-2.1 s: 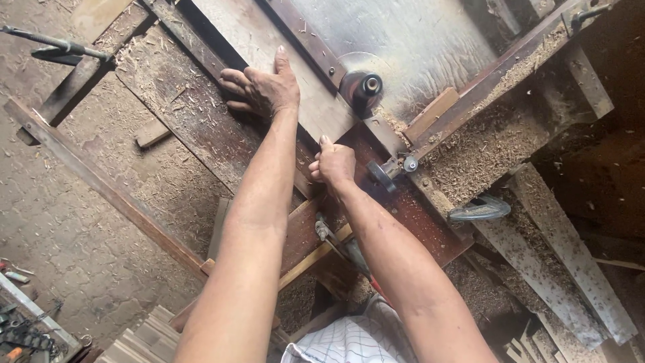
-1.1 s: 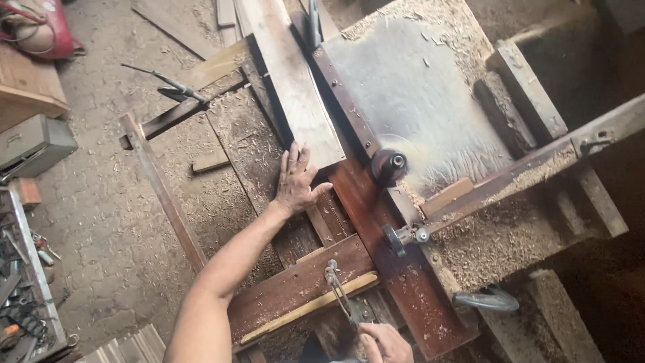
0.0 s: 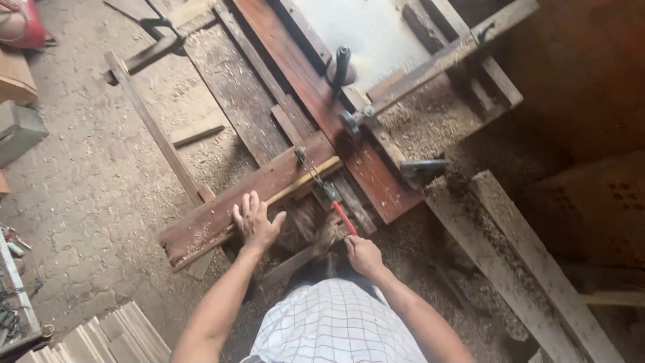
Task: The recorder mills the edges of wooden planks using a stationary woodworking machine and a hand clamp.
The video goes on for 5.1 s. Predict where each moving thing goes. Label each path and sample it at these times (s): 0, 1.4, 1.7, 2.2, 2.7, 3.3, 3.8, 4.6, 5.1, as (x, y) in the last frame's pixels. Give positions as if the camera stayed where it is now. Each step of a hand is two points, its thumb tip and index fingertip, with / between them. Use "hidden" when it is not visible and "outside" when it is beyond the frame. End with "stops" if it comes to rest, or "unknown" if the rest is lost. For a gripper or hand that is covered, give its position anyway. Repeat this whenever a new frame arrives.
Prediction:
brown wooden plank with a rough edge: (499, 267) (525, 182) (491, 216) (467, 294) outside outside (247, 288) (168, 233) (223, 189)
red-handled toggle clamp: (329, 192) (294, 183) (275, 212) (331, 216) (331, 216) (331, 216) (331, 216) (327, 220) (324, 222)
reddish wooden sliding carriage: (252, 204) (264, 230) stops
left hand: (283, 215)/(265, 204) (293, 180)/(266, 179) (261, 189)/(243, 191) (349, 242)/(297, 221) outside (299, 338)/(299, 331) (230, 329)/(242, 346) (210, 227)/(198, 249) (259, 208)/(243, 225)
right hand: (349, 243)/(347, 241) (472, 197)/(474, 178) (476, 226)/(478, 225) (461, 287)/(449, 310) (360, 362)/(360, 360) outside/(277, 342) (331, 155)/(328, 137) (345, 263)/(347, 243) (313, 183)/(315, 160)

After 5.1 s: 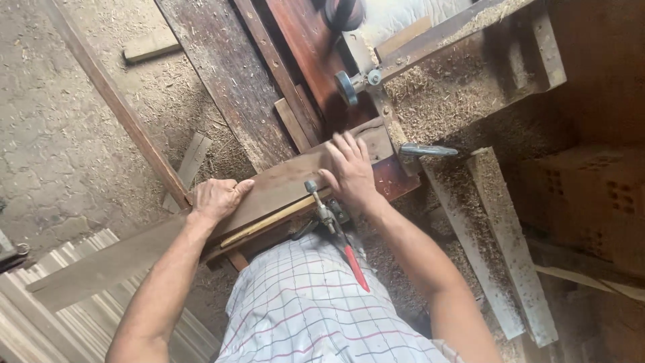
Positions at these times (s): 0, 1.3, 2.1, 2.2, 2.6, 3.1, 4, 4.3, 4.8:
brown wooden plank with a rough edge: (212, 217) (225, 216) (176, 189) (180, 181) (174, 151) (169, 137) (166, 117) stops
red-handled toggle clamp: (331, 220) (335, 205) (303, 176) (301, 171) (292, 150) (287, 139) (280, 128) stops
reddish wooden sliding carriage: (277, 217) (277, 217) (235, 183) (232, 179) (221, 156) (214, 146) (207, 132) stops
left hand: (253, 185)/(233, 199) (291, 220)/(282, 189) (224, 208)/(213, 178) (222, 203)/(211, 174) (209, 183)/(197, 155) (204, 172)/(189, 145) (198, 160)/(185, 131) stops
right hand: (322, 170)/(329, 141) (337, 247)/(347, 240) (292, 129)/(290, 100) (287, 122)/(286, 93) (277, 101)/(278, 69) (270, 85)/(272, 55) (267, 72)/(270, 45) stops

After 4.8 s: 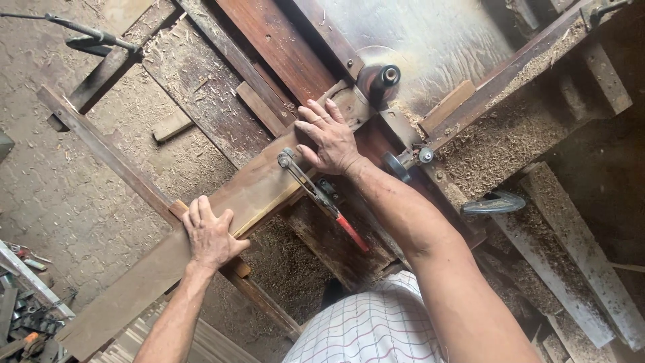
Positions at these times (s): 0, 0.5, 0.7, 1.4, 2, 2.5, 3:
brown wooden plank with a rough edge: (214, 219) (213, 216) (213, 217) (176, 185) (156, 186) (193, 275) (170, 359)
red-handled toggle clamp: (321, 196) (319, 192) (318, 190) (302, 143) (296, 135) (359, 206) (417, 337)
reddish wooden sliding carriage: (254, 219) (253, 215) (254, 214) (227, 178) (209, 168) (279, 222) (336, 346)
left hand: (247, 243)/(230, 220) (245, 240)/(227, 217) (243, 237)/(228, 214) (241, 183)/(209, 157) (232, 166)/(200, 145) (205, 236)/(194, 247) outside
right hand: (300, 149)/(298, 122) (298, 145)/(297, 118) (297, 143)/(295, 116) (305, 140)/(309, 128) (310, 139)/(311, 159) (375, 238)/(379, 241) outside

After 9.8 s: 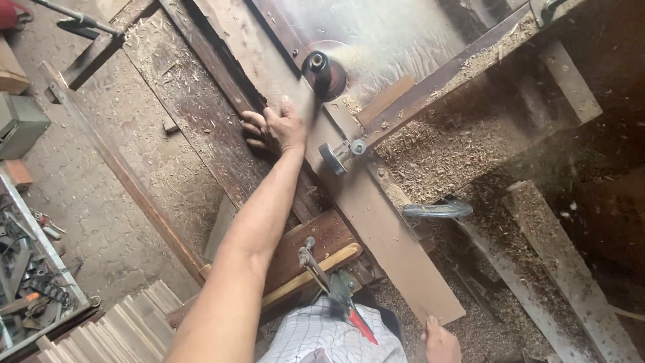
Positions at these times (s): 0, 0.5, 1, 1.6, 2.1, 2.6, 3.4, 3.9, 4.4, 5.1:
brown wooden plank with a rough edge: (322, 151) (308, 123) (293, 92) (290, 84) (286, 84) (267, 64) (270, 71) (274, 63) (282, 48) outside
left hand: (285, 98)/(273, 110) (263, 58)/(256, 73) (233, 24)/(229, 36) (294, 102)/(277, 117) (294, 101)/(286, 112) (297, 109)/(282, 124) (288, 103)/(272, 117) (270, 70)/(260, 83) (237, 22)/(230, 33) (256, 70)/(259, 83)
right hand: (431, 318)/(425, 340) (410, 285)/(405, 310) (383, 249)/(375, 275) (372, 217)/(361, 237) (362, 214)/(356, 237) (342, 185)/(337, 203) (316, 177)/(306, 183) (306, 140)/(294, 151) (284, 93)/(274, 110) (382, 254)/(378, 249)

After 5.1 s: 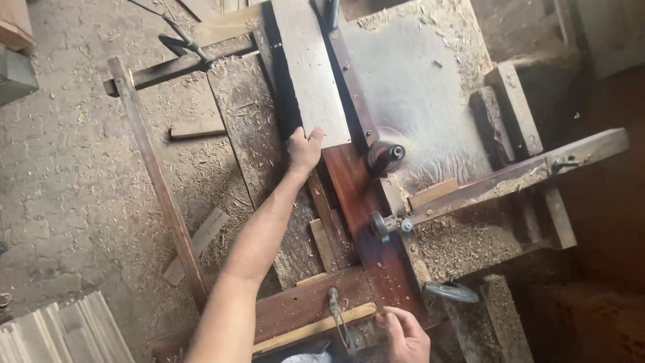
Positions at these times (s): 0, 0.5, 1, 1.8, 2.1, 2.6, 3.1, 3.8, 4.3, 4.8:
brown wooden plank with a rough edge: (307, 61) (282, 29) hidden hidden hidden hidden hidden hidden hidden hidden
smooth light wooden plank: outside outside outside outside (554, 347) outside outside outside outside outside
red-handled toggle clamp: (348, 333) (348, 333) (348, 333) (347, 328) (346, 325) (342, 312) (342, 312) (342, 312) (351, 343) (356, 356)
left hand: (321, 128)/(317, 138) (295, 124)/(299, 123) (316, 220)/(314, 228) (374, 321)/(358, 326) (370, 320)/(359, 322) (397, 353)/(362, 349) outside outside outside outside

